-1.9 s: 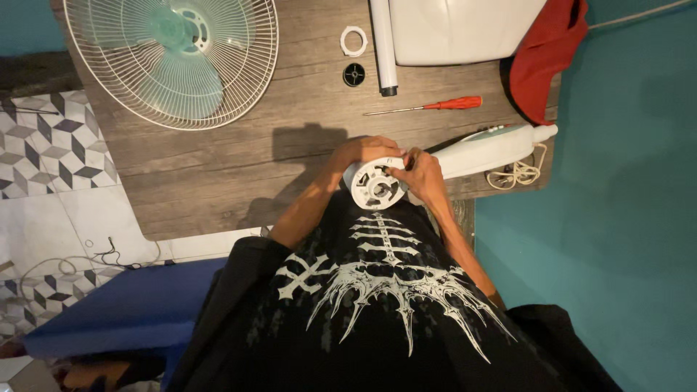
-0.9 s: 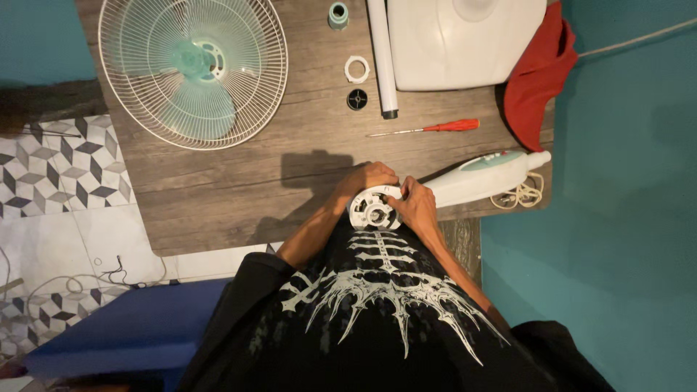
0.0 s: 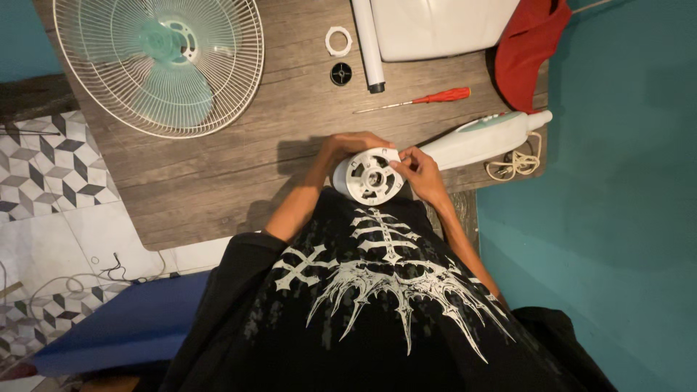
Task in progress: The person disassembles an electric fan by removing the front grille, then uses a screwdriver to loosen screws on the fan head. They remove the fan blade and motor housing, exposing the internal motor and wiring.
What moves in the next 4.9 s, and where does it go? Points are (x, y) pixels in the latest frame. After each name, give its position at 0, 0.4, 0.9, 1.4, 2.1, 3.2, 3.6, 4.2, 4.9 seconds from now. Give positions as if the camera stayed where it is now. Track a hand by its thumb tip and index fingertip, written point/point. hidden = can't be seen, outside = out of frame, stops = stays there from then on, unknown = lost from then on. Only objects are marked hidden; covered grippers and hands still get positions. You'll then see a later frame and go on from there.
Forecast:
round white slotted motor cover plate: (375, 177) (369, 163) (367, 152) (362, 141) (351, 146) (370, 130) (380, 119) (367, 109) (363, 110)
white plastic motor housing: (343, 176) (337, 162) (331, 157) (336, 149) (333, 153) (345, 147) (357, 138) (412, 124) (412, 124)
metal fan motor with shaft: hidden hidden hidden hidden hidden (349, 146) (363, 136) hidden hidden
left hand: (392, 146)/(391, 156) (389, 129)/(384, 143) (329, 140)/(345, 118) (361, 176)/(339, 117) (359, 180)/(336, 121) (361, 176)/(340, 114) (373, 168)/(351, 106) (364, 154)/(376, 128) (345, 96)/(378, 79)
right hand: (394, 164)/(400, 162) (392, 150)/(394, 149) (390, 140)/(392, 135) (387, 129)/(389, 123) (363, 183)/(341, 115) (377, 171)/(376, 94) (380, 159)/(379, 86) (406, 102)/(354, 104) (400, 96)/(357, 91)

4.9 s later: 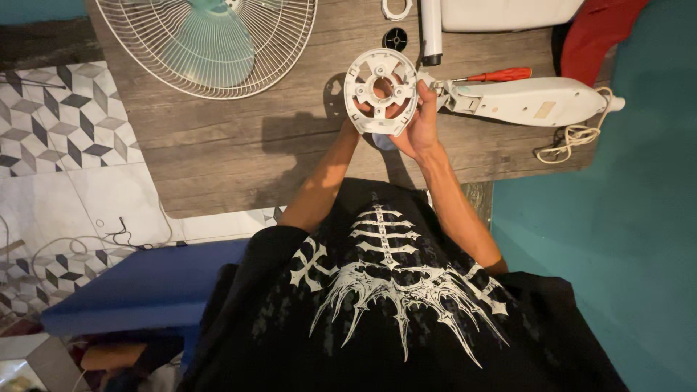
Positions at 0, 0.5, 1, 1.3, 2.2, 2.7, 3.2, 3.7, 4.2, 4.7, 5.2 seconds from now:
round white slotted motor cover plate: (381, 91) (374, 93) (381, 88) (373, 94) (353, 115) (356, 119) (355, 117) (354, 112) (358, 104) (373, 67) (368, 86)
left hand: (363, 74)/(400, 56) (411, 92)/(407, 83) (366, 78)/(382, 74) (336, 91)/(348, 88) (342, 113)/(341, 108) (348, 114)/(345, 106) (338, 115)/(335, 106) (336, 114)/(330, 107) (330, 106)/(333, 100) (338, 120)/(335, 105) (341, 115)/(341, 104)
right hand: (424, 81)/(377, 72) (417, 80)/(383, 69) (422, 80)/(392, 69) (409, 82)/(382, 77) (363, 112)/(364, 105) (359, 106)/(367, 108) (369, 115)/(375, 95) (368, 115)/(375, 96) (376, 105)/(377, 92) (377, 90)/(381, 75) (365, 118)/(362, 106)

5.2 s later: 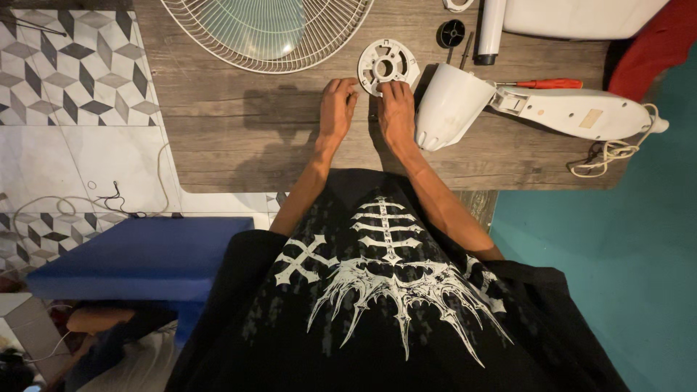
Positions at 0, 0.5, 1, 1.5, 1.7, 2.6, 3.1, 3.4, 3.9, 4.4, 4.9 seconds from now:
round white slotted motor cover plate: (387, 68) (396, 65) (400, 65) (401, 57) (399, 61) (321, 74) (295, 80) (284, 83) stops
left hand: (355, 95)/(356, 83) (362, 84)/(364, 67) (368, 80)/(370, 64) (372, 80)/(372, 67) (369, 78)/(367, 71) (333, 92)/(329, 90) (328, 103)/(325, 101) (335, 102)/(330, 101) (340, 102)/(334, 97) stops
right hand: (380, 100)/(378, 88) (370, 120)/(371, 110) (379, 105)/(382, 96) (381, 96)/(384, 91) (378, 97)/(382, 93) (345, 111)/(342, 102) (342, 111)/(334, 103) (341, 96)/(341, 90) (345, 96)/(344, 89) stops

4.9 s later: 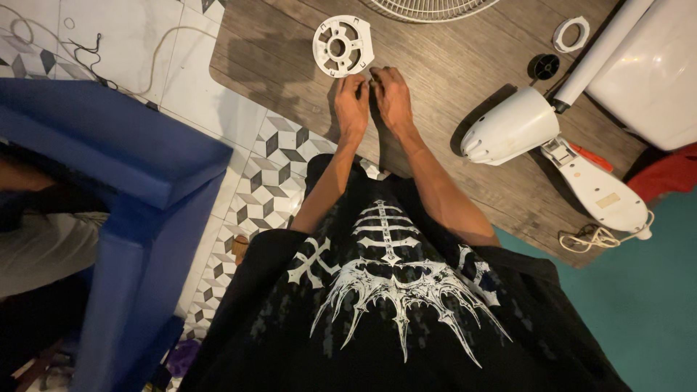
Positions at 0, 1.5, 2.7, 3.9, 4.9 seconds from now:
white plastic motor housing: (510, 127) (510, 127) (511, 155) (549, 178) (532, 168)
white fan neck column with power cord: (599, 188) (599, 188) (605, 215) (612, 218) (604, 224)
left hand: (365, 85)/(362, 79) (362, 85)/(360, 77) (493, 133)/(476, 68) (476, 173)/(498, 118) (470, 172)/(496, 119)
right hand: (376, 84)/(373, 73) (381, 85)/(383, 76) (503, 167)/(543, 150) (498, 185)/(539, 148) (505, 178)/(533, 143)

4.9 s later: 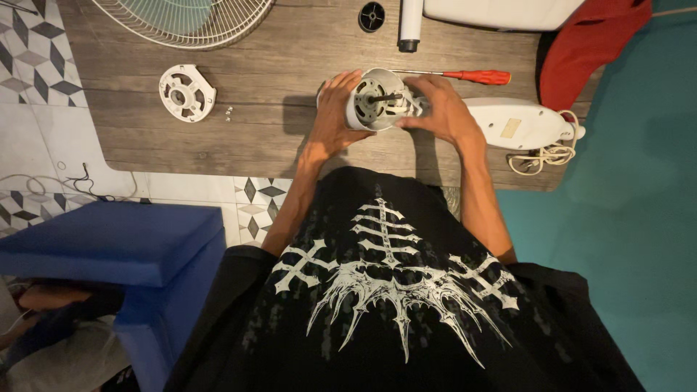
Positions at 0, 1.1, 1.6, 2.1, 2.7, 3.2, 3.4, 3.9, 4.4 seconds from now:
white plastic motor housing: (365, 102) (350, 96) (338, 90) (306, 77) (311, 30) (323, 1) outside (325, 29) (325, 29)
metal fan motor with shaft: (377, 100) (374, 89) (381, 84) (383, 80) (376, 84) (373, 85) (374, 85) (372, 92) (374, 106)
left hand: (373, 136)/(359, 78) (374, 133)/(350, 69) (358, 130)/(337, 62) (326, 115)/(298, 45) (329, 28)/outside outside outside (371, 110)/(361, 58) (383, 132)/(369, 80)
right hand: (399, 125)/(406, 82) (396, 87)/(394, 80) (410, 78)/(406, 72) (413, 76)/(410, 68) (398, 79)/(396, 71) (393, 82)/(390, 75) (392, 82)/(389, 74) (386, 88)/(385, 81) (391, 89)/(391, 81)

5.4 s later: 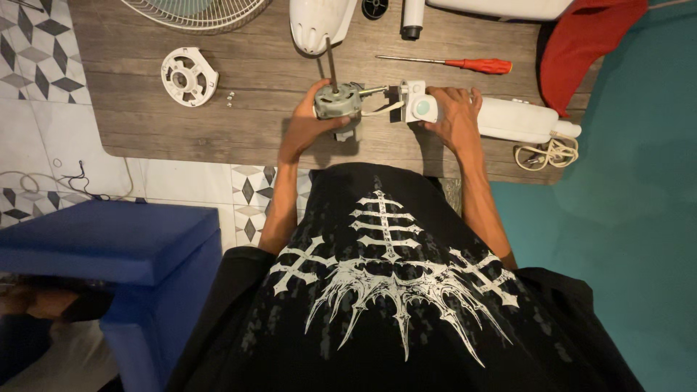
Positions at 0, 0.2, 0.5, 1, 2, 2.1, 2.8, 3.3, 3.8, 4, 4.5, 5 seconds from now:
metal fan motor with shaft: (339, 103) (337, 107) (335, 112) (336, 114) (362, 120) (366, 125) (369, 126) (382, 121) stops
left hand: (348, 122)/(333, 81) (340, 123)/(333, 86) (329, 121)/(336, 90) (336, 139)/(337, 88) (359, 150)/(358, 85) (364, 154)/(364, 86) (345, 104)/(354, 88) (353, 116)/(363, 110) (355, 121)/(359, 106) (361, 117)/(360, 105) (358, 96)/(362, 103) (355, 101)/(367, 106)
right hand: (423, 127)/(429, 90) (422, 124)/(431, 87) (421, 123)/(428, 87) (421, 132)/(429, 89) (353, 151)/(373, 101) (354, 151)/(373, 103) (393, 120)/(377, 117) (413, 108)/(382, 105) (404, 113)/(365, 120) (403, 115)/(363, 123) (399, 109)/(364, 112) (404, 108)/(373, 109)

